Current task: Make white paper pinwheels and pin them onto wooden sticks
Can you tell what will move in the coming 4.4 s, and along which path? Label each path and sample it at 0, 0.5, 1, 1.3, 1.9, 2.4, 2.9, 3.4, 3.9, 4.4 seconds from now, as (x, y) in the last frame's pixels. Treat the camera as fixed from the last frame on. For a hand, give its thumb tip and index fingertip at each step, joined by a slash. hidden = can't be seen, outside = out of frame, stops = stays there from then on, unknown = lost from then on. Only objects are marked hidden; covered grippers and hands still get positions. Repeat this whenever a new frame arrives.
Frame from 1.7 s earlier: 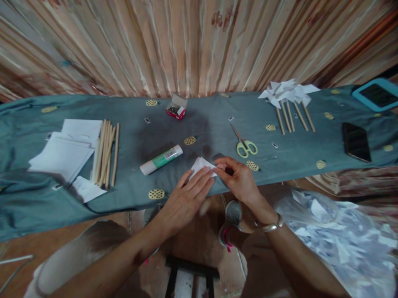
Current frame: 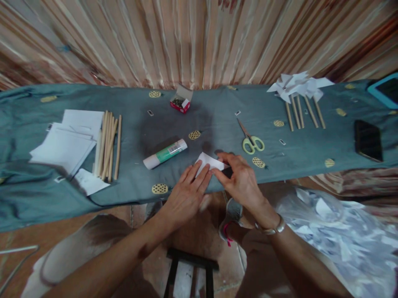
white paper square: (208, 161) (210, 162) (207, 166) (207, 166) (204, 157) (199, 164) (192, 144) (191, 134) (220, 156) (191, 126)
green-handled scissors: (249, 139) (249, 139) (249, 139) (249, 139) (249, 139) (249, 139) (244, 139) (231, 156) (252, 144) (213, 174)
left hand: (206, 193)/(213, 173) (206, 192)/(211, 173) (186, 194)/(192, 180) (184, 195)/(190, 182) (183, 176)/(181, 154) (203, 171)/(196, 177) (189, 147)/(185, 146) (187, 139)/(186, 141) (216, 151)/(214, 154) (189, 128)/(186, 130)
right hand: (214, 167)/(216, 155) (217, 170)/(219, 155) (233, 168)/(229, 157) (231, 164)/(224, 160) (222, 168)/(221, 167) (232, 156)/(230, 147) (245, 147)/(245, 143) (233, 161)/(222, 153) (235, 149)/(237, 141) (211, 184)/(201, 172)

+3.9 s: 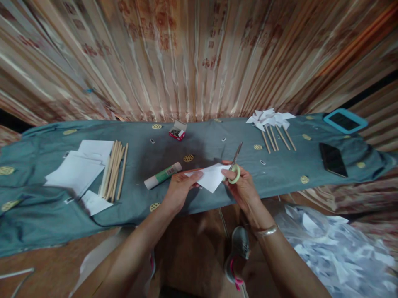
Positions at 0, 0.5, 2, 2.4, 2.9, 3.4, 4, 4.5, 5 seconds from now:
white paper square: (210, 176) (186, 153) (187, 154) (188, 155) (189, 156) (190, 156) (190, 158) (187, 155) (190, 161)
green-handled scissors: (234, 166) (204, 192) (201, 193) (201, 194) (202, 193) (202, 192) (202, 193) (201, 194) (223, 182)
left hand: (205, 172)/(204, 175) (184, 155)/(182, 155) (184, 155)/(183, 156) (186, 157)/(185, 157) (187, 158)/(186, 159) (188, 158)/(187, 161) (189, 159)/(188, 161) (185, 156)/(183, 157) (187, 161)/(185, 162)
right hand: (221, 170)/(223, 164) (201, 199)/(195, 191) (193, 205)/(192, 197) (193, 205)/(191, 197) (192, 203)/(194, 196) (193, 202)/(194, 196) (192, 203)/(194, 196) (193, 206)/(194, 201) (217, 188)/(213, 183)

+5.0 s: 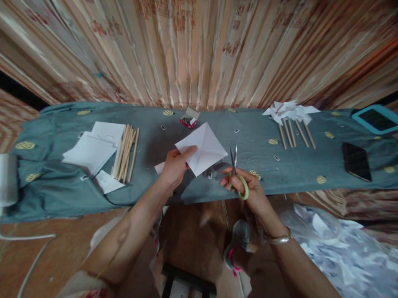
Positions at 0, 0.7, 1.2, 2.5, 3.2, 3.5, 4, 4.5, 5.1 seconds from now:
white paper square: (201, 149) (220, 161) (211, 155) (202, 147) (202, 148) (202, 148) (202, 149) (205, 151) (205, 151)
green-handled scissors: (235, 173) (243, 163) (234, 166) (217, 187) stops
left hand: (198, 148)/(197, 149) (217, 160)/(219, 159) (215, 162)/(208, 158) (206, 153)/(201, 152) (205, 155)/(200, 154) (206, 156)/(200, 156) (206, 157)/(201, 156) (207, 160)/(203, 156) (207, 161)/(203, 157)
right hand: (228, 178)/(223, 174) (228, 166)/(232, 162) (221, 169)/(223, 168) (209, 200)/(209, 194) (209, 199)/(209, 193) (209, 200)/(209, 192) (208, 200)/(209, 191) (208, 196)/(208, 189) (207, 196)/(209, 189)

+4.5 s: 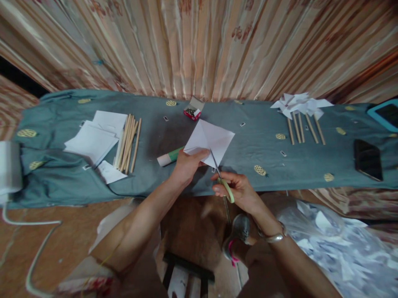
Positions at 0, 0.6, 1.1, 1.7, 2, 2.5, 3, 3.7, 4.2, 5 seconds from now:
white paper square: (209, 143) (210, 144) (208, 142) (225, 162) (231, 166) (245, 154) (222, 146) (208, 136) stops
green-handled scissors: (221, 180) (221, 179) (219, 178) (262, 153) (260, 151) (278, 144) (252, 143) (230, 179) stops
left hand: (211, 153)/(207, 149) (211, 154)/(207, 150) (211, 149)/(206, 148) (223, 165)/(219, 160) (230, 172)/(227, 169) (227, 169)/(224, 174) (221, 149)/(221, 150) (205, 139)/(209, 137) (206, 142)/(211, 139) (207, 141)/(211, 139)
right hand: (211, 189)/(211, 183) (210, 189)/(212, 183) (208, 189)/(211, 183) (243, 160)/(243, 151) (241, 157)/(246, 151) (259, 146)/(266, 142) (239, 140)/(239, 142) (222, 187)/(217, 184) stops

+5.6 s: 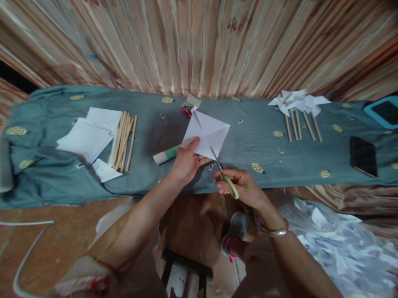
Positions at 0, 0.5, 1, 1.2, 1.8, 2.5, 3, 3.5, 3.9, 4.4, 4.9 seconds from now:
white paper square: (205, 136) (207, 137) (208, 137) (208, 138) (208, 139) (221, 154) (230, 150) (216, 145) (200, 134) (207, 138) (208, 138)
green-handled scissors: (224, 175) (223, 175) (223, 174) (223, 174) (223, 174) (261, 153) (258, 151) (246, 153) (225, 177) stops
left hand: (201, 139)/(206, 137) (203, 141)/(206, 139) (204, 142)/(206, 141) (203, 143)/(207, 142) (204, 143)/(206, 142) (216, 153)/(214, 151) (222, 149)/(226, 152) (221, 156)/(215, 148) (206, 144)/(202, 140) (210, 148)/(206, 147) (211, 149)/(206, 148)
right hand: (214, 187)/(214, 181) (213, 187)/(214, 180) (213, 187)/(215, 179) (213, 187)/(215, 179) (211, 186)/(214, 180) (247, 160)/(244, 155) (241, 154)/(245, 150) (229, 155)/(232, 153) (220, 184)/(214, 183) (219, 183)/(216, 186) (218, 182)/(216, 186)

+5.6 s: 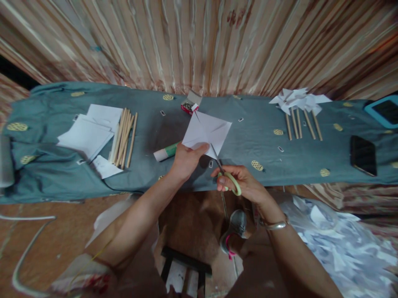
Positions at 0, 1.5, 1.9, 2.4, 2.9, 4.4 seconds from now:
white paper square: (206, 134) (207, 136) (207, 136) (206, 133) (229, 148) (225, 148)
green-handled scissors: (223, 172) (224, 170) (225, 170) (237, 169) (251, 151) (254, 147)
green and white glue stick: (168, 151) (168, 151) (168, 151) (168, 151) (168, 151) (204, 156)
left hand: (211, 145)/(205, 144) (211, 148)/(205, 145) (211, 148)/(205, 144) (212, 145)/(206, 140) (221, 156)/(214, 143) (201, 154)/(202, 166)
right hand: (216, 182)/(215, 182) (214, 181)/(215, 179) (214, 181)/(217, 179) (229, 183)/(233, 175) (246, 159)/(254, 155) (204, 157)/(198, 152)

